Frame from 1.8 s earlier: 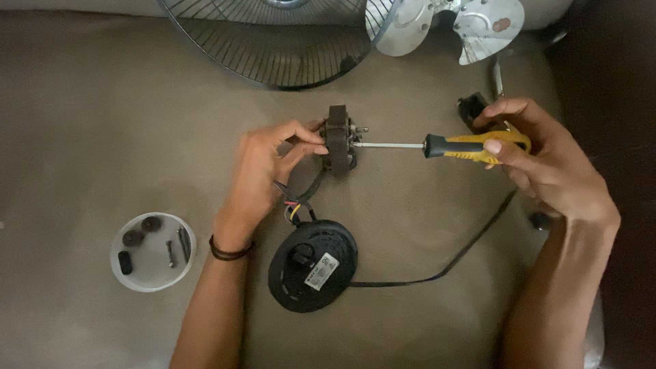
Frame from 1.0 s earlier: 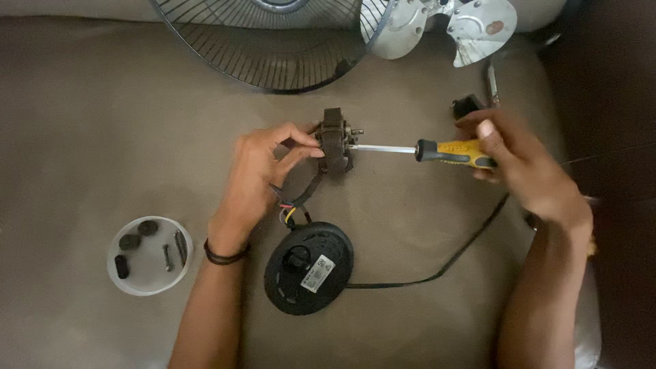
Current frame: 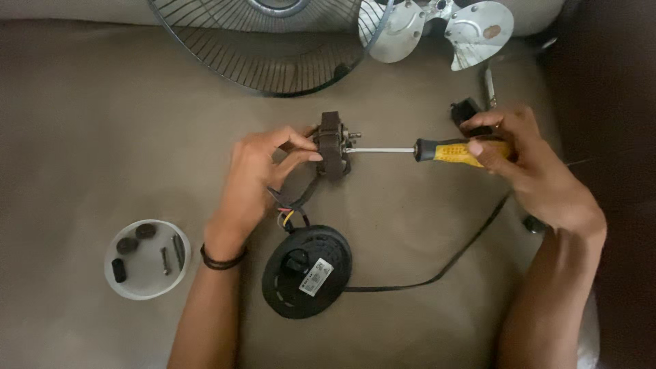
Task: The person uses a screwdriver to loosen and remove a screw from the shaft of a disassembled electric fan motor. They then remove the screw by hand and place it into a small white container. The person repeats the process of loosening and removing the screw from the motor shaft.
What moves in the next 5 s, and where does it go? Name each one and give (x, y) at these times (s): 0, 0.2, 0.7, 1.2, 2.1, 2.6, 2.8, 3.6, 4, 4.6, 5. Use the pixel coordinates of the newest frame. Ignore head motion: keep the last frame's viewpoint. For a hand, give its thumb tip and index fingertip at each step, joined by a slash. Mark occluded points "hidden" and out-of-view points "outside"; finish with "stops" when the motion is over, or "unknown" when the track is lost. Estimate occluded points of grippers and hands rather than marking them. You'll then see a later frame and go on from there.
right hand: (470, 148)/(467, 128) (464, 158)/(469, 124) (474, 137)/(468, 118) (488, 119)/(469, 125) (473, 146)/(477, 120) (496, 119)/(459, 128) (492, 123)/(463, 135) (469, 156)/(471, 123) (494, 121)/(462, 128) (479, 144)/(471, 115) (474, 154)/(477, 110)

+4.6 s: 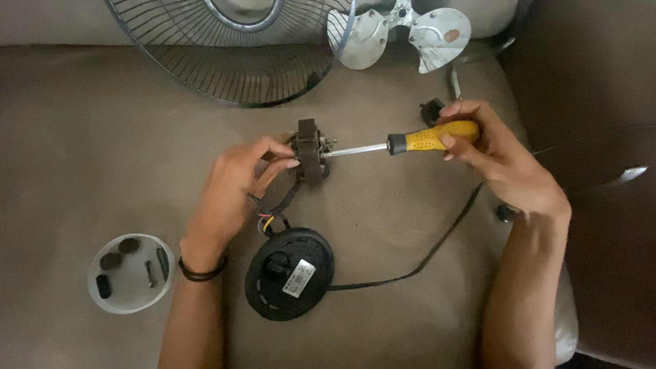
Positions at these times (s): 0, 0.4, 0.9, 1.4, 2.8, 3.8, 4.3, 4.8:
right hand: (448, 142)/(438, 114) (443, 151)/(442, 110) (458, 132)/(457, 106) (459, 120)/(435, 122) (451, 124)/(430, 129) (445, 168)/(449, 124) (454, 123)/(429, 121) (448, 134)/(436, 113)

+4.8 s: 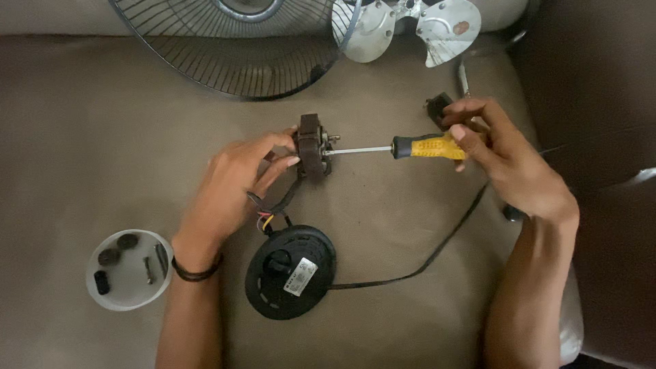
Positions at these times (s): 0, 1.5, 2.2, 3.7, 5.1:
right hand: (458, 132)/(445, 110) (449, 133)/(440, 125) (448, 161)/(458, 113) (482, 108)/(457, 106) (474, 111)/(457, 108)

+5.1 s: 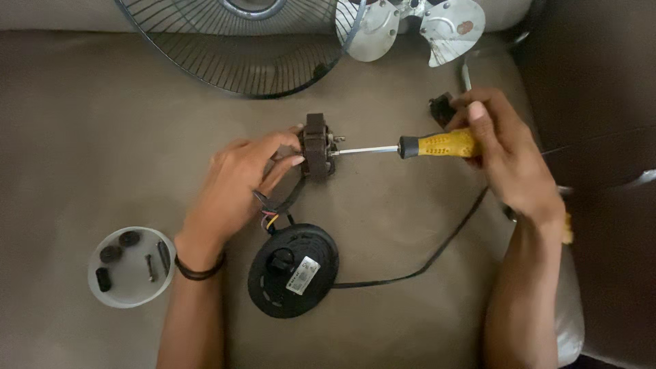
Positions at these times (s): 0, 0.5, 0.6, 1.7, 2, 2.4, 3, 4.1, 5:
right hand: (474, 109)/(457, 107) (461, 139)/(469, 103) (460, 145)/(469, 103) (460, 138)/(463, 98) (465, 138)/(463, 102) (468, 121)/(452, 111) (462, 142)/(457, 121) (460, 141)/(462, 119) (476, 116)/(462, 109)

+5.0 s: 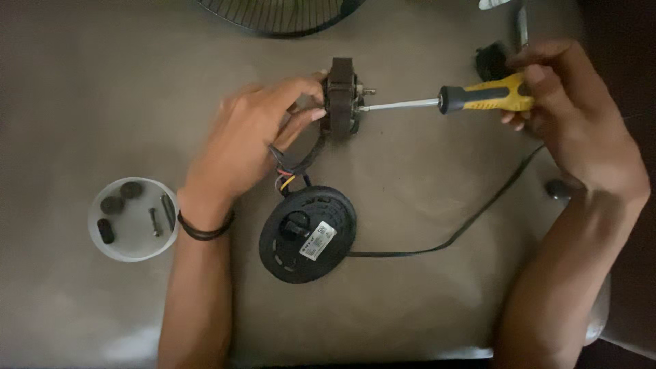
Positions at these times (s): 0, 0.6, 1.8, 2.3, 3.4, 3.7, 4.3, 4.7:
yellow and black screwdriver: (461, 98) (459, 99) (458, 98) (459, 99) (429, 130) (430, 122) stops
left hand: (322, 116)/(314, 92) (320, 115)/(314, 94) (318, 114)/(313, 91) (319, 117)/(314, 95) (325, 121)/(315, 100) (329, 122)/(319, 101) (328, 125)/(326, 100) (332, 127)/(331, 104)
right hand: (534, 67)/(516, 59) (531, 76)/(522, 47) (517, 81)/(495, 71) (517, 86)/(501, 69) (444, 111)/(447, 92) (409, 126)/(409, 97) (360, 139)/(365, 115) (366, 132)/(366, 113)

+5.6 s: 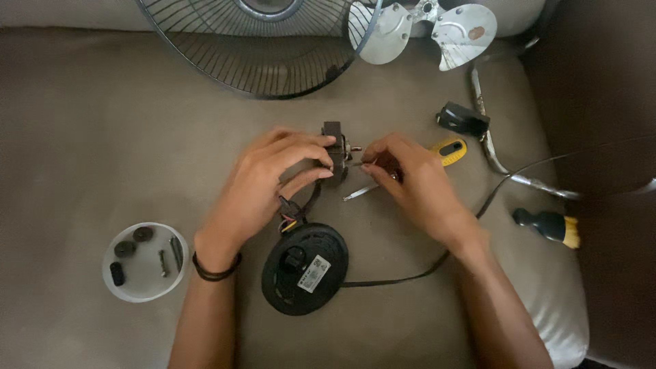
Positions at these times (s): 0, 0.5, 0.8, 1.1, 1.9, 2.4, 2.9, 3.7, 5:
right hand: (367, 170)/(371, 156) (379, 166)/(383, 151) (368, 174)/(372, 156) (368, 177)/(371, 159) (367, 177)/(370, 157) (369, 173)/(374, 156) (373, 172)/(376, 154) (370, 164)/(376, 148) (362, 175)/(368, 164)

